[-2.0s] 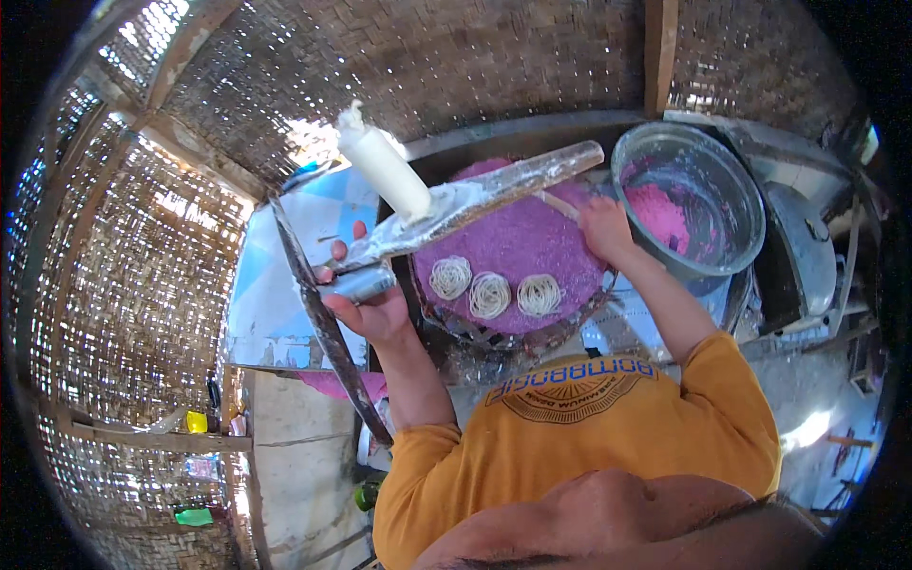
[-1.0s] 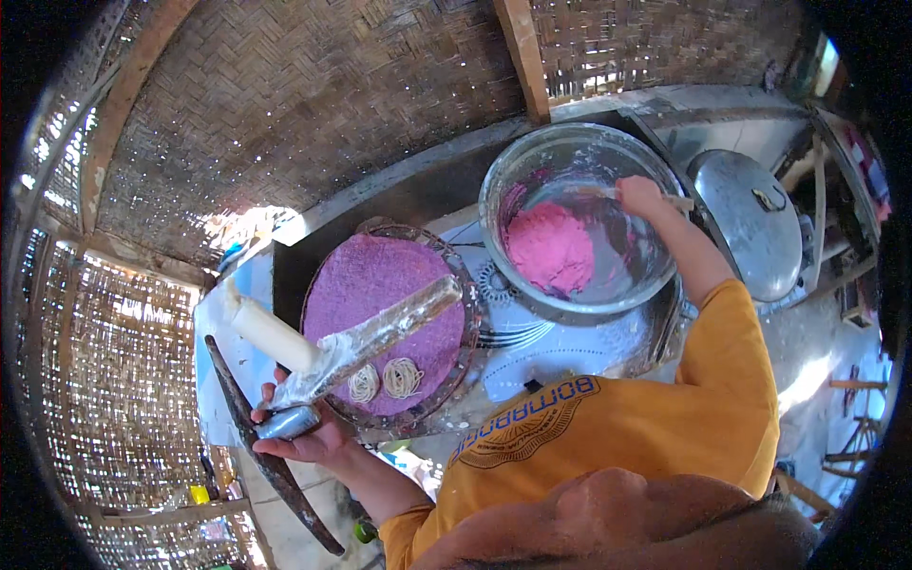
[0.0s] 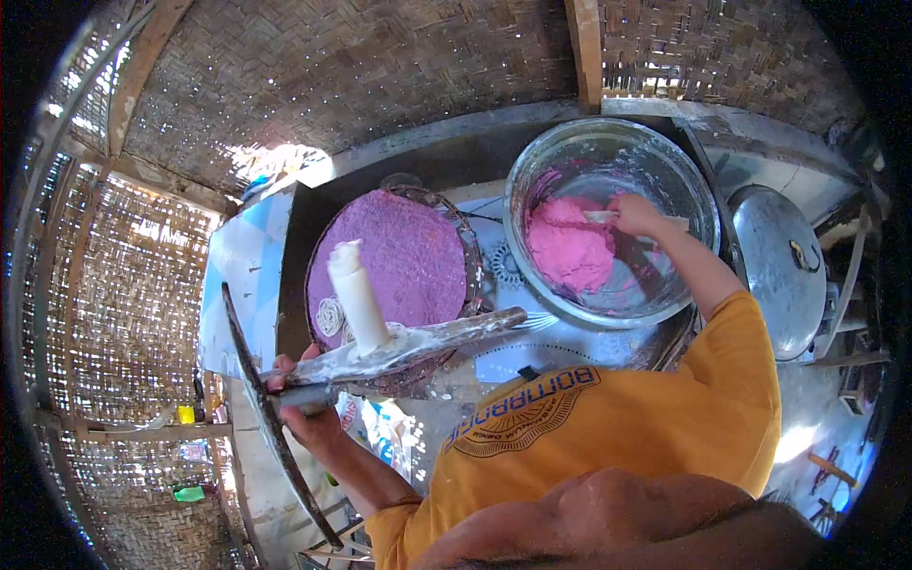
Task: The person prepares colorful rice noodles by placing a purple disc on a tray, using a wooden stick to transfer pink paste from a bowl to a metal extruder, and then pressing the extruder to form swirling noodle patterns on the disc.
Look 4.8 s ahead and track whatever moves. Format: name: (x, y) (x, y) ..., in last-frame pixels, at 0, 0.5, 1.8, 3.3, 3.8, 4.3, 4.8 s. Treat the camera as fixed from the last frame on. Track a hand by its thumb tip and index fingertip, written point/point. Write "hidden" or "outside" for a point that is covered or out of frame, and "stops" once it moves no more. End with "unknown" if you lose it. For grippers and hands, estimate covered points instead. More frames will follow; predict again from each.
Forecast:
wooden stick spatula: (627, 218) (601, 180) (523, 248) (523, 224) (549, 251) (537, 240) (618, 234)
metal extruder barrel with dark wooden handles: (274, 406) (405, 302) (434, 264) (419, 260) (452, 260) (457, 263) (312, 288)
white plunger with wooden handle: (382, 346) (462, 344) (475, 317) (479, 319) (499, 310) (497, 315) (421, 313)
left hand: (282, 416)/(280, 377) (417, 296)/(405, 271) (426, 254)/(423, 232) (431, 257)/(426, 230) (439, 249)/(431, 216) (450, 252)/(436, 224) (350, 287)/(332, 262)
right hand: (610, 220)/(610, 213) (621, 206)/(615, 189) (517, 293)/(513, 260) (535, 282)/(536, 260) (553, 284)/(566, 264) (530, 265)/(542, 248) (604, 245)/(613, 229)

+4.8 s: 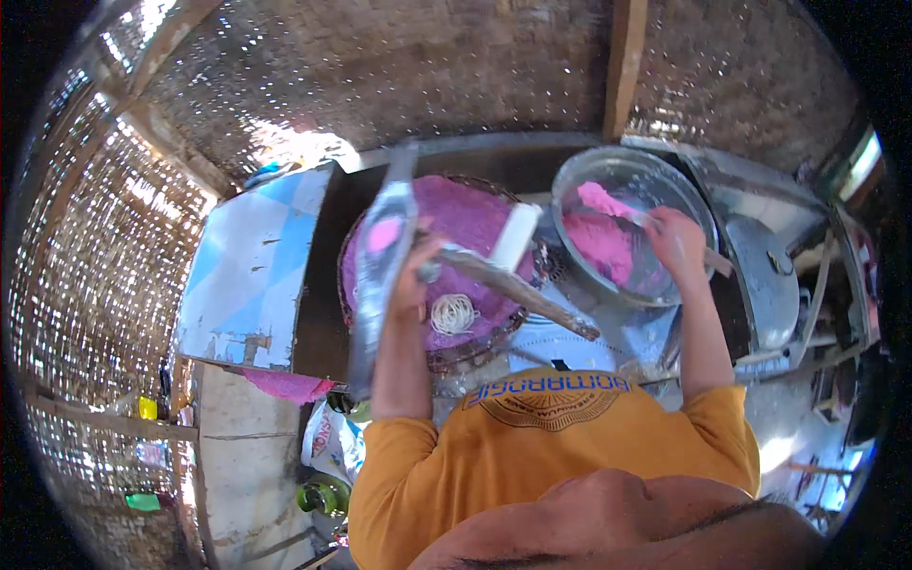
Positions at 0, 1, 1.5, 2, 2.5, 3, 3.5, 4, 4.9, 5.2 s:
wooden stick spatula: (653, 225) (589, 278) stops
metal extruder barrel with dark wooden handles: (383, 239) (279, 308) (371, 294) (427, 295) (451, 308) (444, 297) (481, 288) (473, 292) (453, 304) (484, 295)
white plunger with wooden handle: (502, 274) (404, 331) (497, 281) (509, 270) (480, 295) (503, 266) (508, 255) (504, 267) (491, 288) (522, 273)
round woven tray with purple disc: (442, 268) (454, 284) (449, 290) stops
left hand: (430, 243)/(412, 216) (301, 323)/(286, 299) (415, 306)/(390, 254) (450, 312)/(434, 278) (474, 328)/(457, 279) (413, 313)/(405, 222) (355, 205)/(377, 178) (336, 227)/(360, 212) (318, 242)/(343, 232) (436, 229)/(478, 232)
right hand: (645, 231)/(651, 220) (518, 354)/(511, 336) (558, 256)/(484, 276) (521, 326)/(514, 245) (511, 357)/(481, 294) (567, 332)/(519, 304) (584, 268)/(554, 294) (588, 296)/(568, 298) (600, 335)/(580, 312) (600, 330)/(582, 306)

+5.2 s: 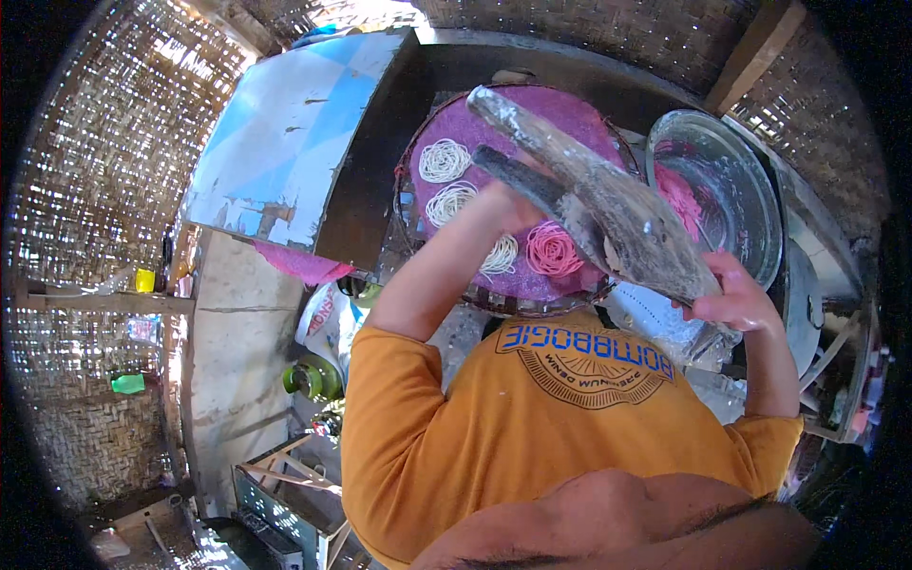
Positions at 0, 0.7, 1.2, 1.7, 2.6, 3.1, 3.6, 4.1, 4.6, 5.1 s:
metal extruder barrel with dark wooden handles: (577, 221) (585, 175) (538, 167) (513, 173) (477, 167) (502, 164) (565, 131) (602, 179) (607, 169) (592, 150)
white plunger with wooden handle: (627, 214) (634, 183) (588, 154) (547, 157) (517, 156) (550, 161) (604, 130) (631, 163) (632, 159) (633, 152)
left hand: (538, 128)/(582, 148) (567, 221)/(566, 217) (399, 32)/(452, 5) (377, 88)/(430, 52) (322, 96)/(375, 49) (528, 162)/(535, 154) (531, 173)/(515, 152) (458, 46)/(523, 18) (473, 56)/(528, 31) (453, 43)/(512, 13)
right hand: (695, 312)/(671, 273) (688, 281)/(666, 239) (664, 219)/(622, 226) (610, 187)/(604, 215) (603, 207)/(597, 203) (627, 215)/(620, 215) (653, 181)/(641, 192) (683, 198)/(663, 222) (685, 204)/(679, 224) (693, 202)/(685, 211)

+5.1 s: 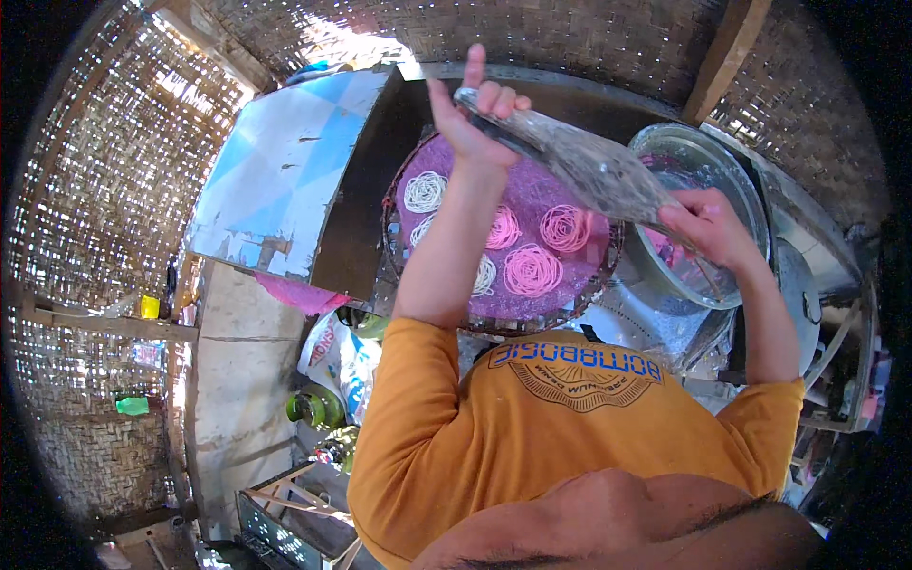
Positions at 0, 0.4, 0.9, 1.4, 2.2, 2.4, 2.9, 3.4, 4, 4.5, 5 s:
wooden stick spatula: (704, 274) hidden hidden hidden hidden hidden hidden (675, 258) (732, 233) (768, 220) (792, 229)
metal extruder barrel with dark wooden handles: (556, 174) (567, 205) (573, 195) (616, 172) (651, 236) (588, 182) (552, 131) (383, 220) (486, 195) (632, 220) (632, 199)
white plunger with wooden handle: (596, 171) (598, 201) (608, 193) (643, 162) (746, 247) (789, 263) (696, 158) (543, 207) (609, 241) (656, 274) (653, 263)
left hand: (424, 83)/(474, 50) (434, 102)/(491, 75) (591, 186)/(600, 188) (566, 208)/(559, 171) (623, 230)/(624, 215) (611, 203)/(615, 178) (576, 130)/(578, 103) (394, 232)/(402, 183) (544, 223)/(531, 180) (651, 236)/(647, 184) (645, 212)/(644, 176)
right hand: (660, 213)/(656, 222) (660, 243)/(656, 249) (666, 242)/(659, 246) (682, 217)/(669, 216) (743, 250)/(761, 178) (835, 248)/(855, 215) (678, 236)/(683, 216) (673, 262)/(669, 246) (734, 245)/(725, 235) (787, 240)/(777, 206) (768, 242)/(769, 224)

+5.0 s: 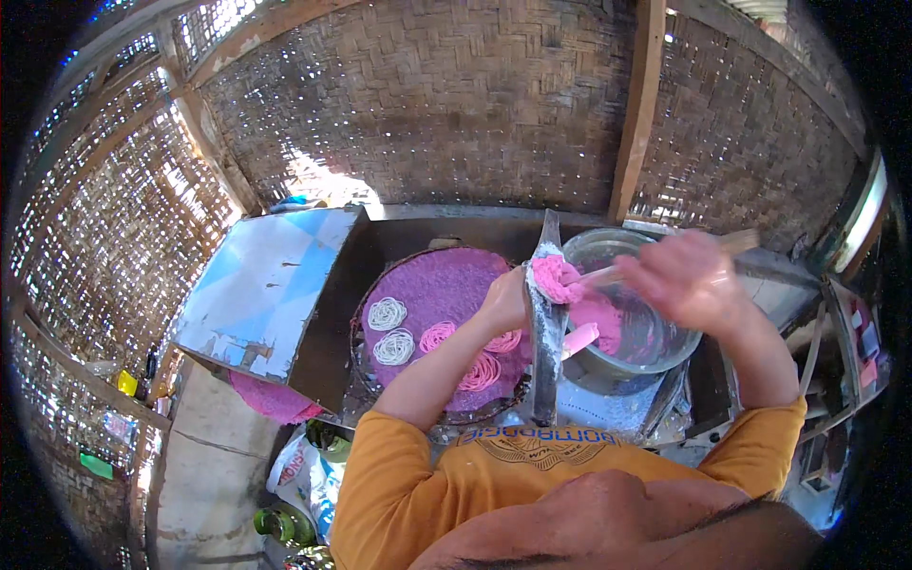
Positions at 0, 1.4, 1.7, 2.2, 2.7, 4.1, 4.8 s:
wooden stick spatula: (656, 261) (648, 273) (674, 259) (669, 262) (648, 283) (640, 333) (640, 333)
metal extruder barrel with dark wooden handles: (547, 296) (547, 281) (569, 297) (533, 283) (542, 273) (397, 257) (449, 293)
white plunger with wooden handle: (574, 343) (575, 333) (591, 328) (564, 337) (578, 325) (528, 311) (531, 280)
left hand: (559, 304)/(555, 276) (547, 274)/(552, 264) (577, 304)/(565, 279) (550, 291)/(546, 267) (553, 277)/(551, 254) (453, 273)/(452, 238) (470, 313)/(462, 267)
right hand: (647, 283)/(639, 268) (661, 288)/(665, 269) (674, 274)/(681, 257) (685, 274)/(688, 254) (656, 304)/(663, 291) (594, 293)/(564, 291) (525, 330)/(546, 236)

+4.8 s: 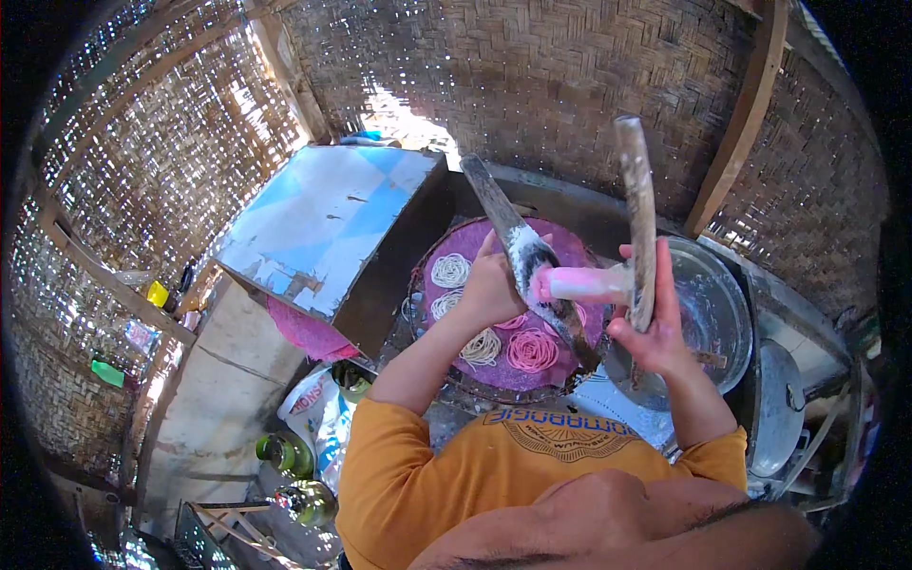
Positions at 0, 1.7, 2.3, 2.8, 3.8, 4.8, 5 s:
metal extruder barrel with dark wooden handles: (532, 266) (538, 260) (546, 245) (542, 252) (566, 225) (499, 242) (478, 229)
white plunger with wooden handle: (627, 279) (570, 243) (581, 236) (575, 244) (599, 223) (522, 224) (506, 215)
left hand: (547, 292)/(551, 243) (444, 170)/(478, 173) (441, 162)/(468, 176) (435, 165)/(464, 179) (537, 249)/(525, 237) (393, 179)/(422, 155) (371, 171)/(399, 141)
right hand: (608, 328)/(652, 238) (610, 260)/(597, 281) (633, 269)/(625, 278) (626, 285)/(617, 290) (637, 266)/(620, 272) (562, 237)/(567, 261) (553, 233)/(567, 254)

